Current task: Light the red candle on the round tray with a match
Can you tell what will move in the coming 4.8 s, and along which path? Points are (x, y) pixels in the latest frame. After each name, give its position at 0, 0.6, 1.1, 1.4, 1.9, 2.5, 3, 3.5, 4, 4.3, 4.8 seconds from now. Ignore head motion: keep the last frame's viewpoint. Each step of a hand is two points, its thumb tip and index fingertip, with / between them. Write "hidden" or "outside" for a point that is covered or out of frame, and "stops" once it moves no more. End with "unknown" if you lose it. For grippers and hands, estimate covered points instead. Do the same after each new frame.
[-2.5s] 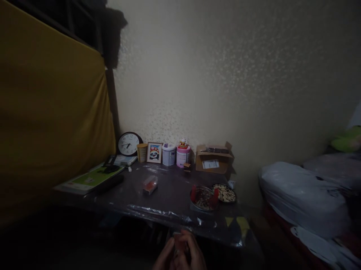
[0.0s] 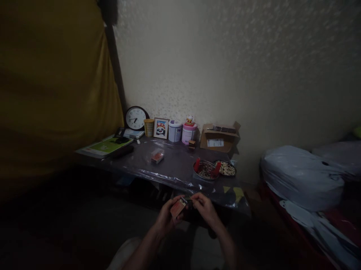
small orange matchbox: (178, 208) (176, 208) (177, 211) (177, 211) (177, 211) (178, 208) (183, 200) (182, 199) stops
wooden matchstick: (189, 200) (193, 194) (193, 193) (193, 195) (193, 195) (190, 199) (190, 192) (190, 192) (202, 187) (203, 185) (206, 176)
left hand: (178, 200)/(185, 196) (178, 199)/(180, 201) (179, 206)/(180, 204) (180, 204)/(181, 205) (180, 202)/(182, 205) (180, 199)/(183, 201) (180, 199)/(182, 195) stops
right hand: (193, 199)/(191, 201) (195, 198)/(193, 194) (195, 197)/(195, 195) (195, 197)/(196, 195) (195, 197)/(195, 195) (198, 194)/(198, 194) (195, 193)/(194, 194) (194, 199)/(191, 197) (206, 189)/(206, 189) (208, 187)/(207, 188) (211, 179)/(211, 179)

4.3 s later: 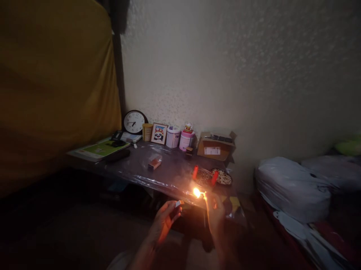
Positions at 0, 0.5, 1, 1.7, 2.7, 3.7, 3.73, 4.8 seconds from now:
wooden matchstick: (201, 194) (204, 184) (204, 174) (200, 168) (200, 167) (229, 176) (230, 176) (226, 176)
right hand: (206, 195)/(205, 196) (209, 188)/(209, 188) (208, 176)/(209, 177) (204, 169)/(204, 170) (202, 168)/(203, 169) (233, 177)/(233, 179) (234, 178)/(234, 180) (227, 176)/(225, 177)

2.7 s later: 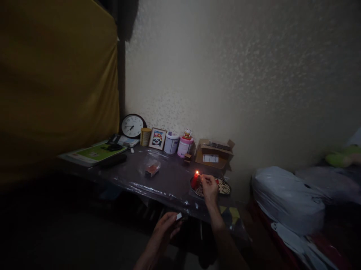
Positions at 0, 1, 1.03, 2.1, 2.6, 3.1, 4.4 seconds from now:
small orange matchbox: (179, 218) (180, 219) (180, 219) (180, 219) (182, 222) (182, 226) (182, 227)
wooden matchstick: (200, 175) (229, 185) (229, 185) (225, 185) hidden hidden hidden
left hand: (175, 216)/(177, 217) (176, 217)/(178, 218) (176, 217)/(178, 218) (176, 217)/(179, 218) (178, 220)/(179, 221) (179, 223)/(178, 223) (178, 224)/(177, 225)
right hand: (202, 177)/(202, 177) (233, 186)/(232, 188) (234, 187)/(233, 189) (226, 185)/(224, 186) (194, 215)/(191, 218) (184, 227)/(182, 227) (186, 223)/(185, 230)

